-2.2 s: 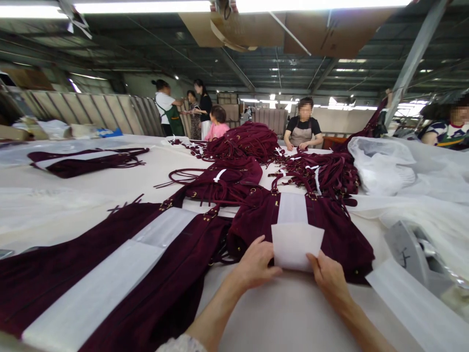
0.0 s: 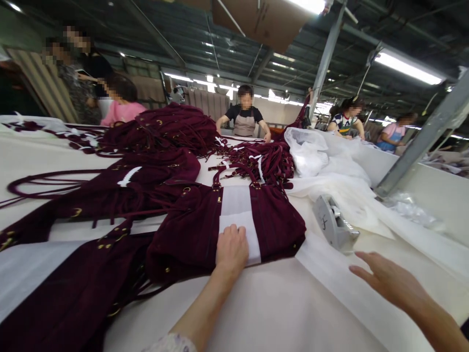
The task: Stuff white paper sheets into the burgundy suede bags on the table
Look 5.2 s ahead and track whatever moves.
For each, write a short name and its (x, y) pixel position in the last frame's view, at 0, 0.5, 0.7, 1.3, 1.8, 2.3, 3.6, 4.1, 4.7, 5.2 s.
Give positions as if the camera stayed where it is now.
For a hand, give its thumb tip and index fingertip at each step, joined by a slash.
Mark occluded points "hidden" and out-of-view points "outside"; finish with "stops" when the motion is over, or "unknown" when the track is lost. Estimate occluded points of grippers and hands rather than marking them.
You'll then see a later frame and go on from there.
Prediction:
piece of clear tape: hidden hidden hidden hidden hidden hidden hidden (356, 248) (289, 232) (249, 218)
left hand: (241, 236)/(242, 236) (240, 239)/(242, 237) (241, 242)/(243, 238) (241, 243)/(241, 240) (243, 247)/(242, 239) (244, 245)/(242, 239) (241, 235)/(243, 222) (243, 239)/(249, 225) (248, 242)/(249, 232) (250, 245)/(248, 235)

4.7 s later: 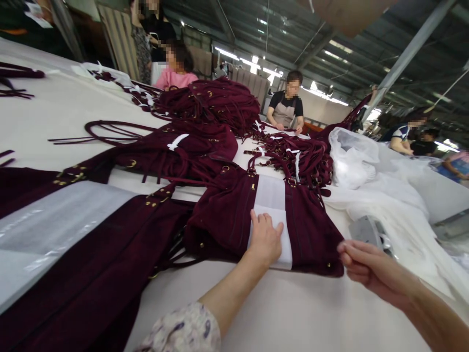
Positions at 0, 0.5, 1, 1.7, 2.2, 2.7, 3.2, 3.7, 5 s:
piece of clear tape: (339, 246) (282, 212) (281, 213) (284, 210) (282, 203) (281, 211) (281, 211) (281, 208) hidden
left hand: (280, 238)/(281, 227) (282, 241)/(280, 229) (282, 239)/(285, 228) (282, 239)/(285, 231) (281, 238)/(284, 231) (280, 239)/(283, 232) (282, 239)/(285, 230) (282, 239)/(285, 232) (272, 224)/(275, 217)
right hand: (347, 251)/(342, 258) (282, 210)/(283, 213) (281, 208)/(281, 213) (286, 205)/(285, 207) (285, 200)/(284, 202) (281, 208)/(283, 211) (281, 207)/(280, 210) (281, 207)/(282, 208) (378, 216)/(376, 223)

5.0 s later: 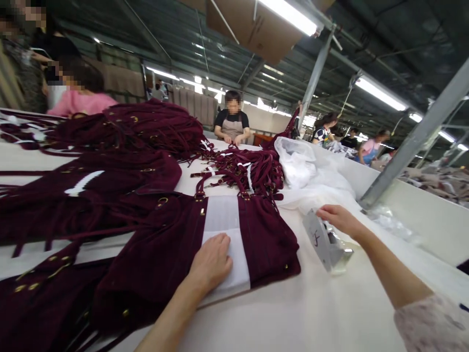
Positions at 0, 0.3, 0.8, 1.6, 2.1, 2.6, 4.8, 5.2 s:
white paper wrapping band: (224, 236) (220, 234) (221, 233) (228, 247) (230, 254) (229, 254) (226, 252) (232, 258)
stack of burgundy suede bags: (210, 246) (210, 246) (210, 246) (210, 246) (210, 246) (210, 246) (237, 287) (240, 283)
piece of clear tape: hidden hidden (351, 261) (208, 249) (204, 247) (203, 244) hidden hidden
left hand: (224, 256)/(228, 246) (223, 253)/(221, 249) (224, 253)/(218, 252) (219, 272)/(216, 269) (218, 274)/(215, 269) (214, 273)/(215, 271) (57, 341)/(94, 301) outside
right hand: (314, 214)/(315, 220) (333, 230)/(338, 240) (351, 256)/(358, 262) (212, 248)/(216, 251) (205, 239)/(207, 242) (204, 236)/(205, 241) (191, 323)/(193, 281) (175, 314)/(147, 288)

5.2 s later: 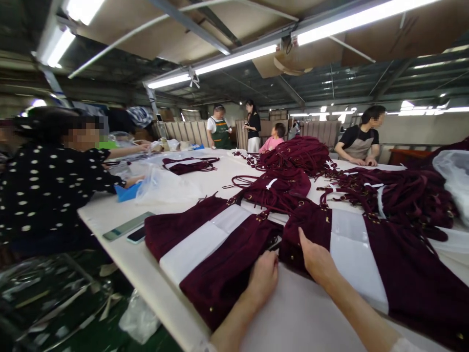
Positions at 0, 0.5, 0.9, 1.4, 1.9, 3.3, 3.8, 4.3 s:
stack of burgundy suede bags: (363, 259) (364, 255) (360, 252) (362, 249) (360, 246) (357, 244) (361, 249) (361, 251)
left hand: (276, 265)/(281, 268) (292, 259)/(296, 248) (292, 241)/(299, 244) (306, 226)/(309, 227) (295, 224)/(297, 216) (310, 197)/(308, 198) (316, 212)/(311, 211) (302, 211)/(299, 211)
right hand: (311, 252)/(299, 229) (313, 254)/(306, 227) (317, 268)/(304, 244) (318, 265)/(306, 242) (312, 265)/(298, 242) (305, 264)/(292, 245) (304, 265)/(287, 245) (298, 264)/(284, 247)

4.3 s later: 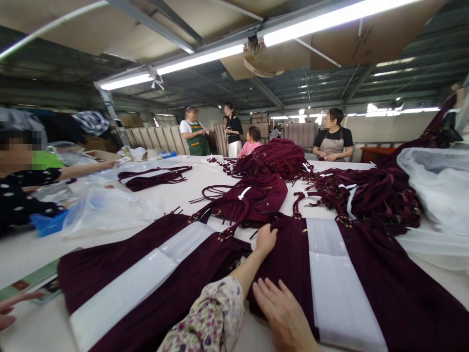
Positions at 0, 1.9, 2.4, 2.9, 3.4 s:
stack of burgundy suede bags: (341, 276) (309, 258) (307, 264) (310, 271) (310, 271)
left hand: (277, 229)/(274, 229) (413, 284)/(419, 292) (407, 297)/(402, 262) (417, 307)/(420, 279) (418, 309)/(451, 301)
right hand: (270, 307)/(251, 287) (455, 276)/(438, 273) (373, 233)/(376, 243) (361, 221)/(364, 227) unknown

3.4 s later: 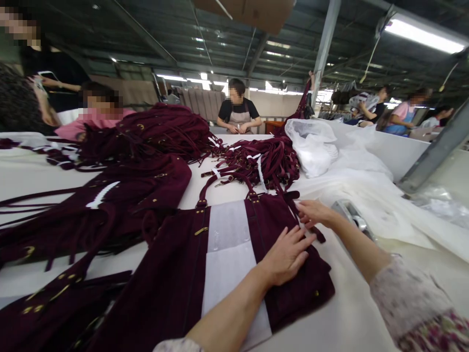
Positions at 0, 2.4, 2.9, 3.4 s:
stack of burgundy suede bags: (229, 268) (224, 238) (224, 238) (234, 270)

